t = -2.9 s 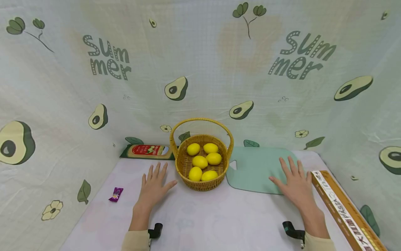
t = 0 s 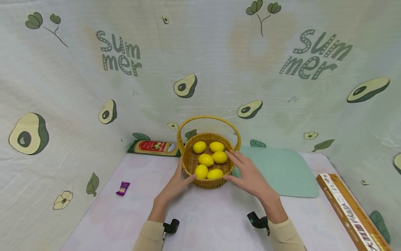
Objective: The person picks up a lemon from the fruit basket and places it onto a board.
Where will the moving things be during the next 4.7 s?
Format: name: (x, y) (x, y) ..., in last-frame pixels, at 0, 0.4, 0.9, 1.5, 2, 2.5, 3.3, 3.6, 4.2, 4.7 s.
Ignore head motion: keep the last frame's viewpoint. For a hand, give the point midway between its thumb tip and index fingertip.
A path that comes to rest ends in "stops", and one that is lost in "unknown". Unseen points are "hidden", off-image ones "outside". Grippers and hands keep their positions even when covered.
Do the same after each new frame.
yellow lemon: (216, 174) (216, 174) (216, 174) (212, 174) (212, 173) (213, 170) (226, 163) (236, 161) (249, 160) (251, 160)
right hand: (227, 167) (221, 164) (213, 165) (211, 170) (211, 174) (213, 173) (227, 164) (235, 163) (252, 161) (255, 161)

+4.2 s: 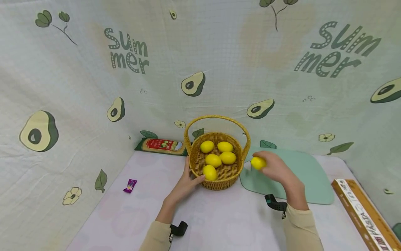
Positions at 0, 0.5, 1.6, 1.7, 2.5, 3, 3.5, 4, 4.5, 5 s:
yellow lemon: (228, 158) (228, 158) (228, 158) (228, 158) (228, 158) (228, 158) (228, 158) (228, 158) (224, 158) (224, 165)
right hand: (261, 164) (264, 163) (264, 156) (263, 156) (266, 147) (256, 145) (232, 154) (223, 159) (224, 161) (226, 165)

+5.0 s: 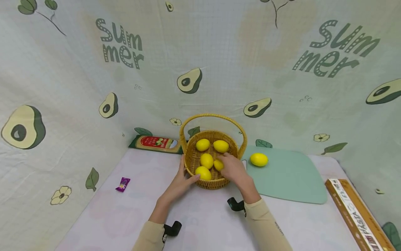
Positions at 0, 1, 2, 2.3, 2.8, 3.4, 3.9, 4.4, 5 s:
yellow lemon: (219, 165) (226, 163) (260, 166) (273, 166) (278, 165) (277, 161) stops
right hand: (222, 164) (228, 164) (263, 167) (277, 167) (283, 167) (283, 162) (281, 161) (277, 153) (266, 150)

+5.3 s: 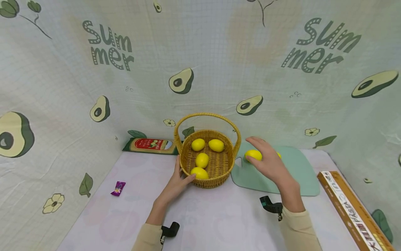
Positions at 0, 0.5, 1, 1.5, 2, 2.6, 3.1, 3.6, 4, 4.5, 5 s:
yellow lemon: (200, 173) (200, 173) (200, 173) (200, 173) (197, 172) (198, 171) (202, 168) (216, 168) (230, 168) (246, 167) (254, 167)
right hand: (249, 149) (239, 152) (232, 153) (206, 165) (199, 172) (197, 172) (200, 169) (213, 170) (226, 170) (243, 169) (253, 169)

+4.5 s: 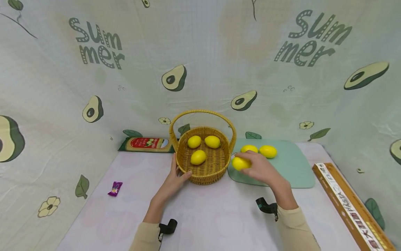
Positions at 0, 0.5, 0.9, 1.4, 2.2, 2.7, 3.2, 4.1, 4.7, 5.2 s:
yellow lemon: (241, 163) (249, 163) stops
right hand: (239, 165) (249, 164) (251, 163) (252, 160) (253, 160) (246, 157) (222, 159) (200, 161) (198, 165) (204, 163)

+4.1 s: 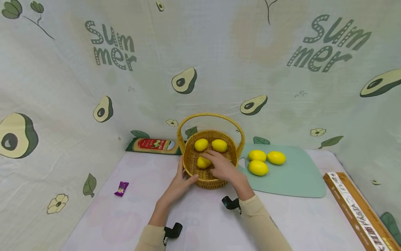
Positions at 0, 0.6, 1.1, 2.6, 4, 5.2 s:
yellow lemon: (204, 162) (205, 167) (212, 166) (256, 167) (277, 167) (282, 164)
right hand: (207, 164) (205, 168) (212, 167) (256, 169) (284, 168) (258, 165)

